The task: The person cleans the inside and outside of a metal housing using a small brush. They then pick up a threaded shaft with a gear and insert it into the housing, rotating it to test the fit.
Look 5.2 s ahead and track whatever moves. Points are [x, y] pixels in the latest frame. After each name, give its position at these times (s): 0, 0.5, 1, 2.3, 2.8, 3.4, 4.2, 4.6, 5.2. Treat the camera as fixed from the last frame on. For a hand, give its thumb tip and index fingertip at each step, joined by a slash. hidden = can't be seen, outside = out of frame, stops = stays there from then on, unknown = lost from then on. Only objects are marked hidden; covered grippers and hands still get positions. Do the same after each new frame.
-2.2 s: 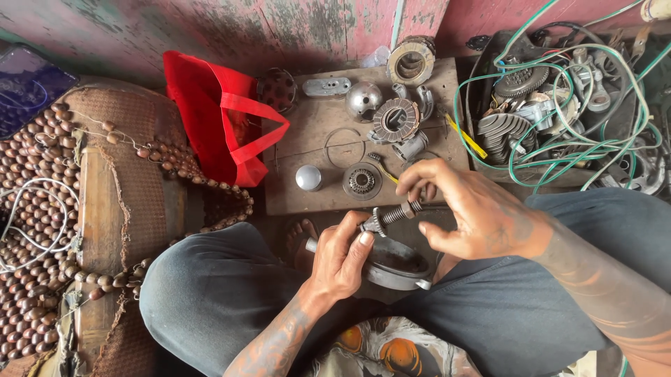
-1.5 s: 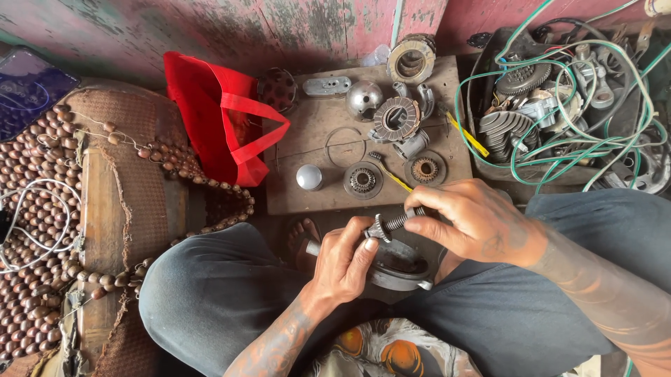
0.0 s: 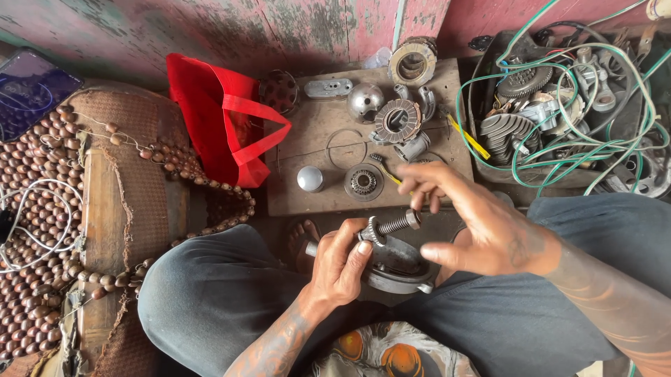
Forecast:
dark metal nut: [413, 219] [415, 218] [419, 218] [419, 220] [419, 220] [422, 223] [429, 225] [423, 222] [433, 222]
right hand: [425, 249]/[401, 171] [418, 232]/[406, 212] [422, 215]/[416, 225] [426, 232]/[403, 207] [425, 231]/[409, 228] [419, 252]/[408, 215] [436, 236]/[411, 228] [431, 229]/[417, 225] [430, 239]/[417, 225]

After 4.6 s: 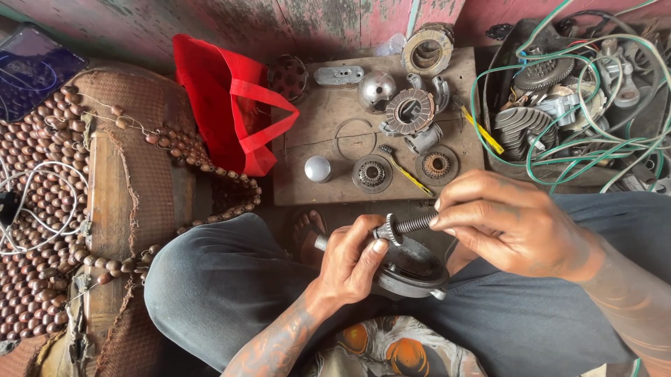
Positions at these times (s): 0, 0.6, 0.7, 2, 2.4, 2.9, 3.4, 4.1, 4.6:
round grey metal housing: [404, 268] [404, 270] [403, 270] [399, 269] [399, 275] [390, 268] [375, 255] [379, 273] [374, 273]
dark threaded shaft: [409, 225] [411, 227] [409, 225] [404, 220] [403, 216] [415, 249] [427, 276] [400, 248] [380, 258]
small silver gear: [393, 229] [392, 231] [391, 230] [494, 175] [466, 192] [456, 231] [435, 257] [418, 256] [407, 256]
left hand: [382, 241]/[388, 231] [382, 245]/[387, 232] [380, 242]/[385, 231] [378, 238]/[381, 234] [376, 232]/[381, 235] [389, 264]/[386, 247] [397, 295]/[391, 273] [319, 345]/[345, 298] [289, 326]/[326, 294]
right hand: [450, 227]/[435, 222] [448, 236]/[434, 222] [455, 228]/[443, 218] [503, 184]/[480, 173] [443, 196]/[417, 188] [430, 257]/[426, 247] [410, 295]/[403, 266] [399, 245]/[390, 219] [387, 268]/[390, 240]

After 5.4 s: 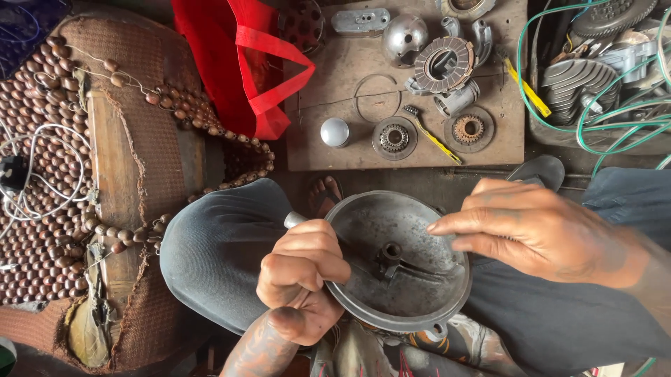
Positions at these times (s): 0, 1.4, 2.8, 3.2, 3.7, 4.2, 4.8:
round grey metal housing: [396, 261] [419, 222] [321, 181] [350, 186] [370, 189] [382, 191] [379, 189]
dark threaded shaft: hidden [442, 263] [329, 196] [360, 197] [388, 204] [396, 204] [397, 201]
small silver gear: hidden [551, 198] [495, 146] [481, 115] [385, 203] [394, 198] [392, 196]
dark metal nut: hidden hidden [504, 130] [494, 101] [402, 191] [441, 178] [407, 209]
left hand: [273, 318]/[312, 280] [427, 255]/[408, 226] [281, 182]/[294, 162] [317, 180]/[331, 181] [347, 175]/[366, 186] [348, 181]/[373, 177] [350, 181]/[373, 180]
right hand: [458, 249]/[433, 226] [487, 216]/[469, 178] [501, 137]/[497, 127] [471, 115]/[485, 89] [390, 203]/[390, 184] [436, 192]/[423, 164] [408, 217]/[403, 209]

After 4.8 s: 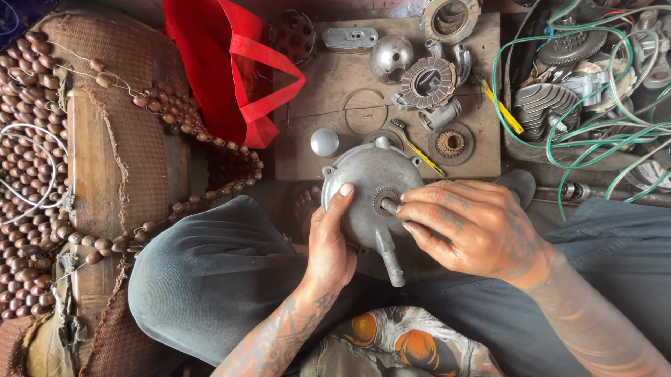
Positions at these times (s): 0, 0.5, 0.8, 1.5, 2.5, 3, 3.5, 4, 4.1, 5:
round grey metal housing: [373, 195] [373, 197] [376, 199] [384, 203] [356, 190] [356, 190] [363, 200] stops
dark threaded shaft: [390, 206] [390, 207] [393, 208] [399, 216] [389, 212] [393, 213] [394, 221] [394, 222] stops
small silver gear: [386, 202] [386, 202] [388, 204] [396, 211] [379, 207] [380, 206] hidden hidden hidden hidden
dark metal nut: [405, 212] [402, 215] [405, 216] [412, 225] [403, 218] [408, 222] [409, 227] stops
left hand: [346, 187]/[366, 186] [346, 186]/[365, 185] [351, 188]/[370, 186] [358, 192]/[376, 191] [359, 209]/[350, 221] [364, 212]/[351, 226] [376, 231]/[358, 224] [377, 232]/[360, 221] [381, 237]/[363, 224] [375, 238]/[358, 223]
right hand: [406, 219]/[401, 212] [396, 227]/[408, 206] [389, 226]/[417, 211] [382, 264]/[442, 225] [397, 213]/[433, 237] [398, 234]/[406, 208] [395, 250]/[411, 212] [407, 224]/[427, 242] [420, 216]/[423, 253] [412, 232]/[426, 253]

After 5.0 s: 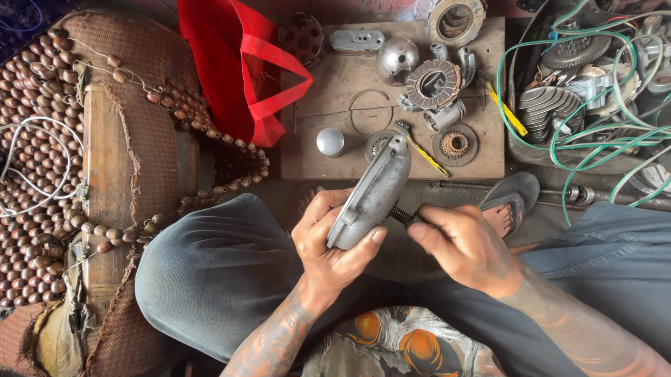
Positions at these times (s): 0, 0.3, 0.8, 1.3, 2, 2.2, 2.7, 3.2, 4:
round grey metal housing: [370, 194] [375, 195] [371, 198] [377, 204] [387, 218] [392, 224] [397, 237] [389, 232] [397, 229]
dark threaded shaft: [399, 216] [403, 219] [400, 222] [405, 227] [377, 218] [378, 222] [382, 230] [374, 228] [382, 226]
left hand: [382, 226]/[365, 212] [389, 231]/[373, 211] [383, 239]/[367, 212] [387, 245]/[373, 216] [403, 284]/[394, 247] [412, 283]/[398, 252] [412, 305]/[409, 260] [394, 305]/[400, 259] [403, 306]/[405, 252]
right hand: [417, 224]/[431, 245] [410, 233]/[416, 234] [407, 244]/[405, 222] [426, 217]/[424, 250] [424, 224]/[407, 246] [422, 225]/[410, 250] [415, 240]/[423, 262] [426, 242]/[414, 246] [426, 239]/[420, 236]

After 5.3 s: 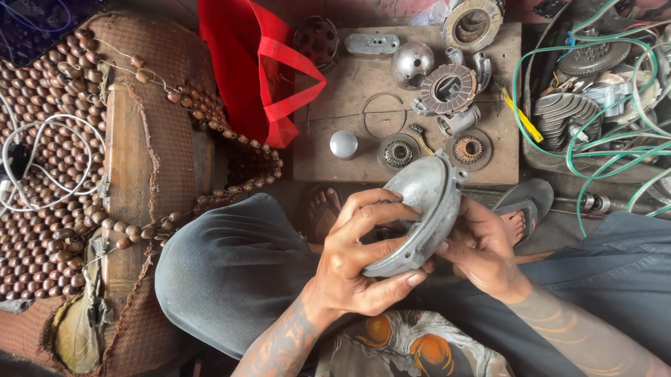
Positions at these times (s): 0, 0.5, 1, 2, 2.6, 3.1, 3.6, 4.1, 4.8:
left hand: [419, 274]/[427, 251] [418, 273]/[417, 245] [419, 282]/[418, 247] [415, 288]/[416, 250] [413, 287]/[417, 251] [415, 289]/[412, 258] [415, 288]/[416, 259] [419, 287]/[417, 257] [415, 293]/[420, 256]
right hand: [438, 243]/[436, 218] [428, 246]/[435, 243] [425, 251]/[437, 232] [421, 264]/[429, 223] [432, 253]/[427, 237] [425, 256]/[434, 240] [426, 249]/[432, 239] [426, 245]/[432, 237] [426, 249]/[430, 233]

